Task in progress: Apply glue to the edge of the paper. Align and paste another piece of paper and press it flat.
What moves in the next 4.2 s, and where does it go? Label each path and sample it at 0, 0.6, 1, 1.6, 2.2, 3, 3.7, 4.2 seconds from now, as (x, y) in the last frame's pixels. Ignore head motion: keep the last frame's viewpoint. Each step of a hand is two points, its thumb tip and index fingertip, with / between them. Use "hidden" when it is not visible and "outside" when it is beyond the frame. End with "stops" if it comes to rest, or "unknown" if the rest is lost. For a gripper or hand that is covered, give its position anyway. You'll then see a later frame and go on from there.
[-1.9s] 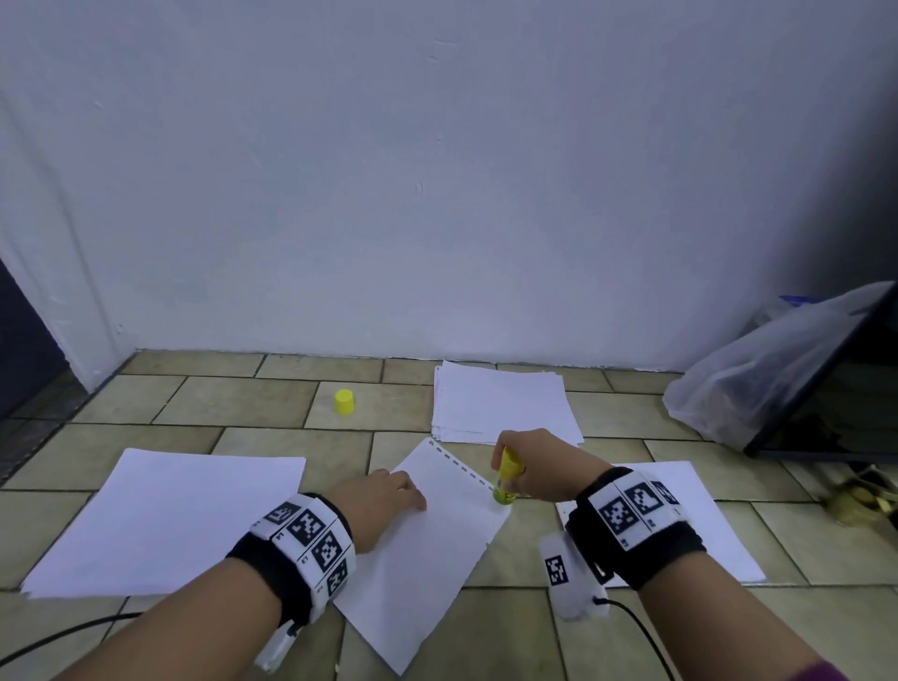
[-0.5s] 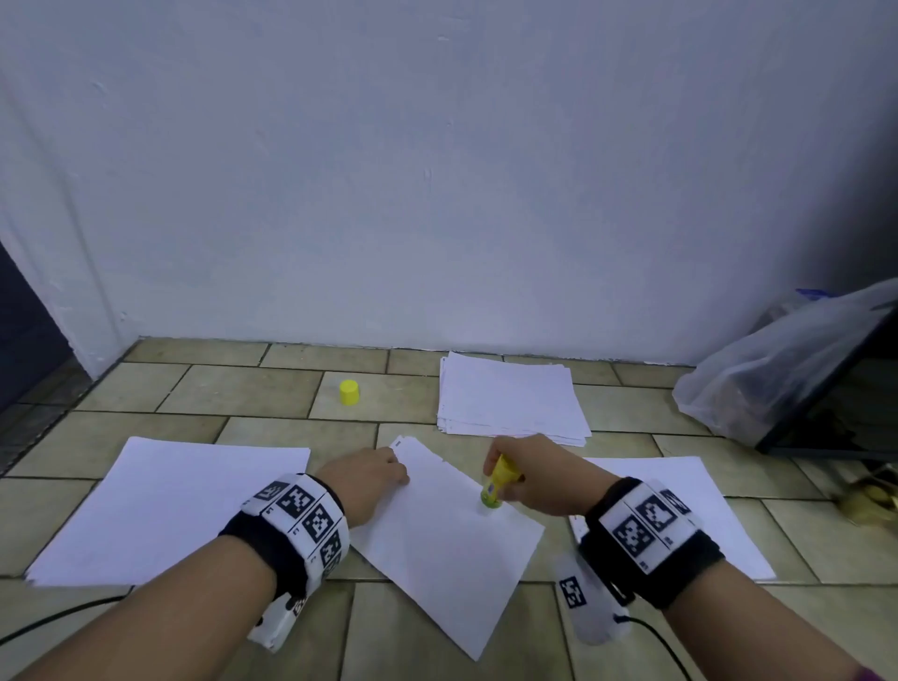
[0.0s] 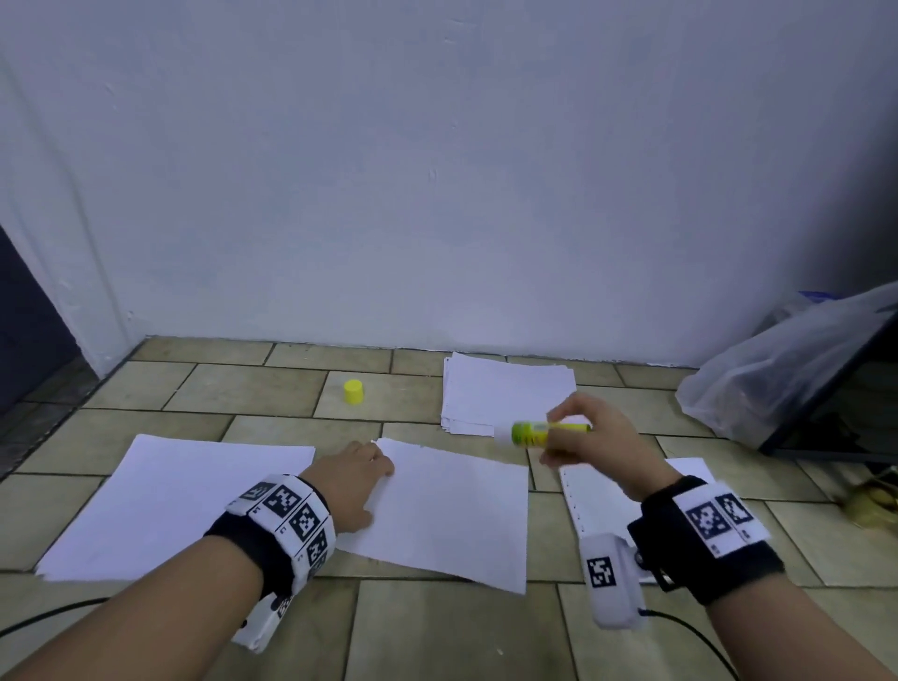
yellow glue stick: (539, 434) (419, 387) (403, 384) stops
white perforated paper sheet: (438, 511) (428, 489) stops
white perforated paper sheet: (631, 506) (631, 506) (631, 506) (631, 506) (657, 514) (479, 494) (479, 502) (478, 504)
left hand: (375, 509)/(397, 462) (386, 537)/(381, 455) (386, 534)/(382, 449) (384, 535)/(390, 475) (395, 544)/(407, 479) (401, 539)/(404, 480) (393, 549)/(401, 471) (391, 550)/(396, 482)
right hand: (544, 433)/(550, 426) (414, 401)/(428, 379) (398, 403)/(414, 372) (581, 524)/(599, 467) (637, 484)/(644, 502) (407, 506)/(420, 482) stops

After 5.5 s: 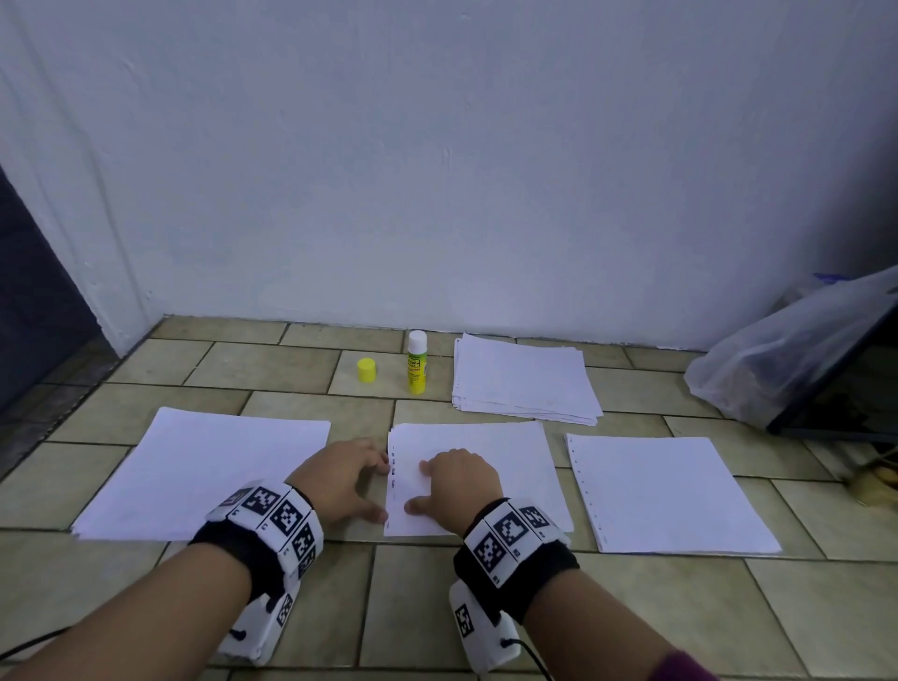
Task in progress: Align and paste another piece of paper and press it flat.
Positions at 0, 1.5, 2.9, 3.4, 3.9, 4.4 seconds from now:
white perforated paper sheet: (477, 477) (477, 479) (471, 480) (466, 485) (456, 529) (454, 511)
left hand: (393, 510)/(395, 461) (385, 494)/(393, 461) (400, 509)/(404, 440) (408, 484)/(399, 448) (426, 493)/(443, 476) (405, 501)/(395, 428)
right hand: (405, 500)/(429, 473) (421, 483)/(432, 463) (467, 474)/(489, 424) (494, 475)/(519, 433) (460, 474)/(470, 446) (428, 500)/(412, 434)

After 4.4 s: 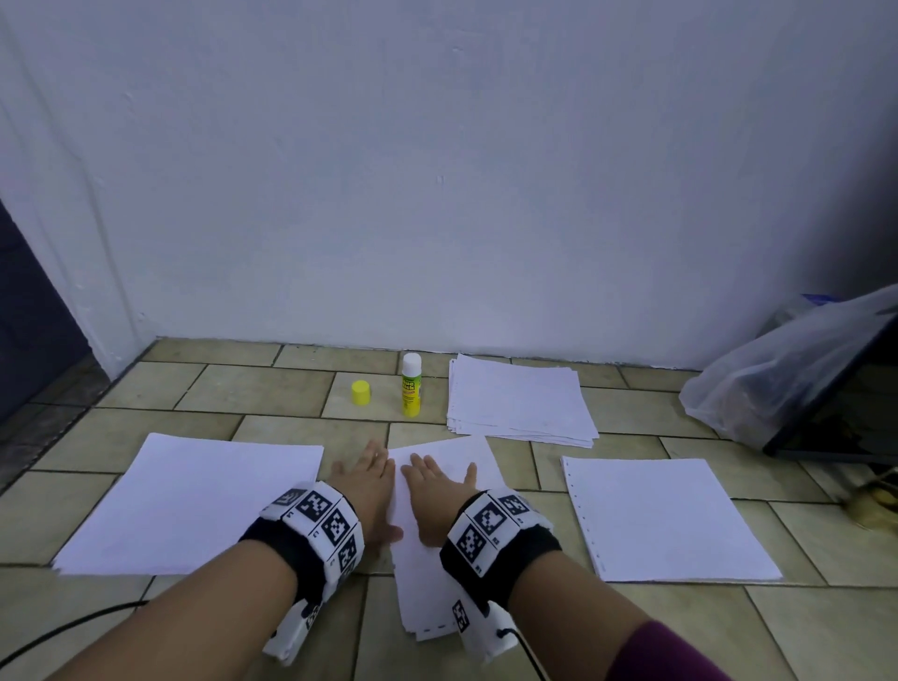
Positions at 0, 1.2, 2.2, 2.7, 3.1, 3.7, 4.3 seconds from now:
white perforated paper sheet: (449, 538) (458, 550) (452, 512) (443, 549) (450, 545) (453, 545) (447, 506)
left hand: (399, 528)/(390, 452) (404, 517)/(417, 477) (394, 526)/(383, 452) (423, 522)/(437, 477) (423, 514)/(414, 458) (416, 524)/(403, 460) (387, 533)/(392, 451)
right hand: (423, 527)/(406, 458) (417, 505)/(430, 467) (487, 505)/(507, 454) (483, 500)/(482, 472) (425, 522)/(418, 453) (453, 521)/(473, 449) (457, 511)/(431, 457)

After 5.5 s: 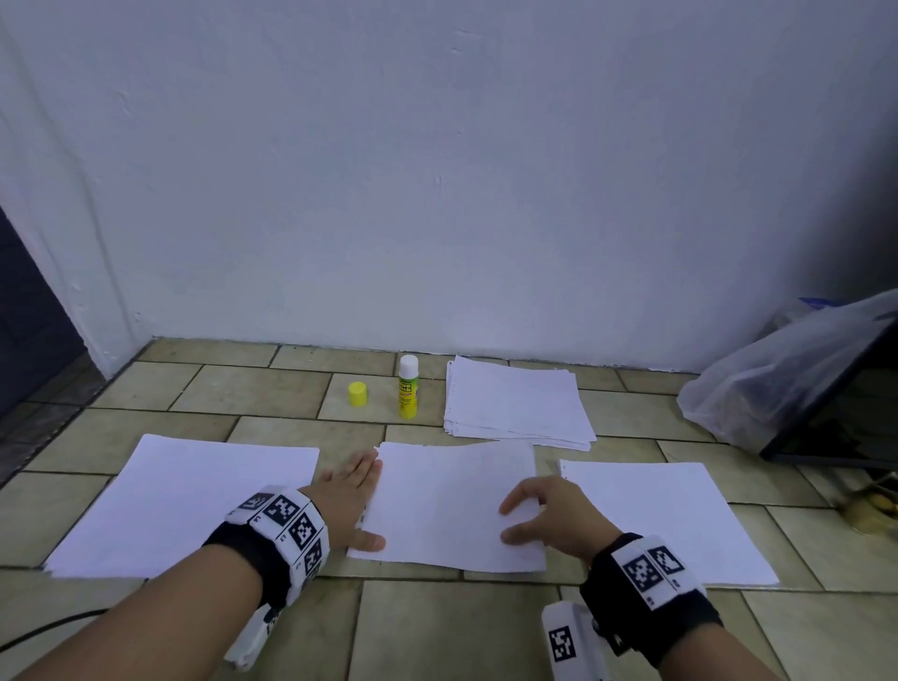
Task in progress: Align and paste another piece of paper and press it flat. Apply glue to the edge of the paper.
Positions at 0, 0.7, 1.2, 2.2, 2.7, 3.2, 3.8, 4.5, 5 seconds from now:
white perforated paper sheet: (452, 506) (518, 435) (508, 400) stops
white perforated paper sheet: (189, 504) (189, 504) (189, 504) (189, 504) (189, 504) (189, 504) (192, 503) (403, 518) (417, 511)
left hand: (383, 542)/(375, 459) (384, 525)/(378, 457) (385, 524)/(377, 451) (387, 521)/(379, 451) (382, 512)/(372, 462) (288, 537)/(262, 504) (303, 505)/(305, 474) (402, 540)/(443, 494) (401, 549)/(439, 482)
right hand: (502, 535)/(503, 510) (588, 460)/(573, 438) (562, 408)/(550, 402) (566, 442)/(576, 406) (591, 515)/(577, 477) (583, 522)/(572, 458) (587, 534)/(574, 491) (593, 531)/(576, 513) (527, 449)/(532, 462)

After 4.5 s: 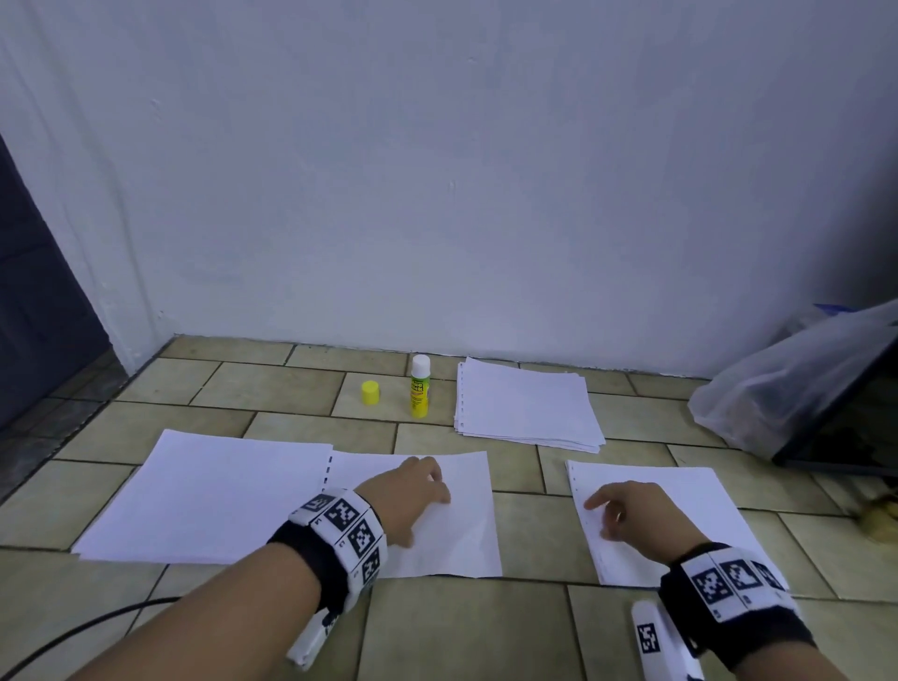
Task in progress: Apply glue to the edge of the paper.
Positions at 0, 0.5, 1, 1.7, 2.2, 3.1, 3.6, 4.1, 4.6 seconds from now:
yellow glue stick: (420, 386) (420, 386) (420, 386) (518, 415) (493, 432) (532, 442) (466, 416) (491, 452) (543, 491)
white perforated paper sheet: (414, 514) (427, 507) (419, 509) (428, 509) (428, 513) (413, 543) (457, 527) stops
left hand: (412, 535)/(453, 491) (411, 544)/(449, 480) (411, 547)/(445, 487) (415, 558)/(455, 486) (417, 550)/(461, 481) (429, 550)/(447, 491) (438, 533)/(425, 474) (434, 536)/(444, 470) (414, 531)/(437, 479)
right hand: (601, 532)/(585, 514) (536, 449)/(541, 462) (417, 392)/(429, 373) (507, 428)/(517, 412) (489, 441)/(491, 419) (523, 449)/(531, 431) (458, 421)/(462, 404) (487, 459)/(484, 437) (537, 500)/(530, 477)

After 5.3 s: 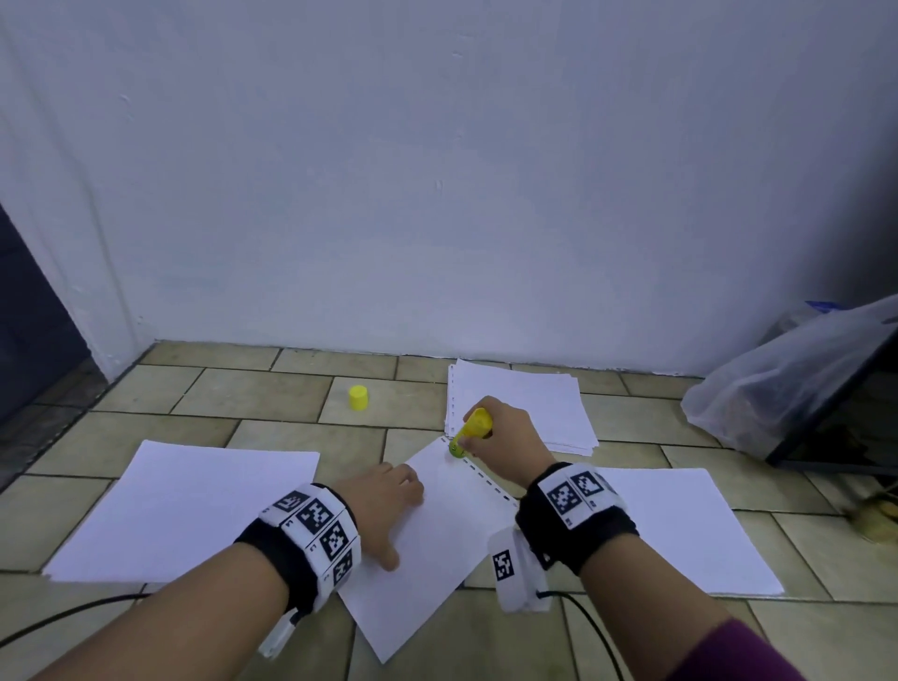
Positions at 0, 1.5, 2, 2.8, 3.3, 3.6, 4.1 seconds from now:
yellow glue stick: (470, 433) (472, 426) (444, 439) (520, 422) (424, 390) (410, 393) (409, 392)
white perforated paper sheet: (424, 542) (453, 538) (452, 540) (448, 511) (436, 505) stops
left hand: (399, 560)/(423, 491) (416, 541)/(432, 486) (419, 541)/(406, 480) (383, 524)/(395, 471) (387, 528)/(395, 461) (386, 528)/(393, 461) (384, 528)/(393, 478)
right hand: (463, 439)/(468, 420) (462, 433)/(468, 413) (438, 446)/(439, 427) (525, 419)/(536, 417) (419, 405)/(431, 381) (409, 404)/(422, 380) (528, 436)/(533, 423)

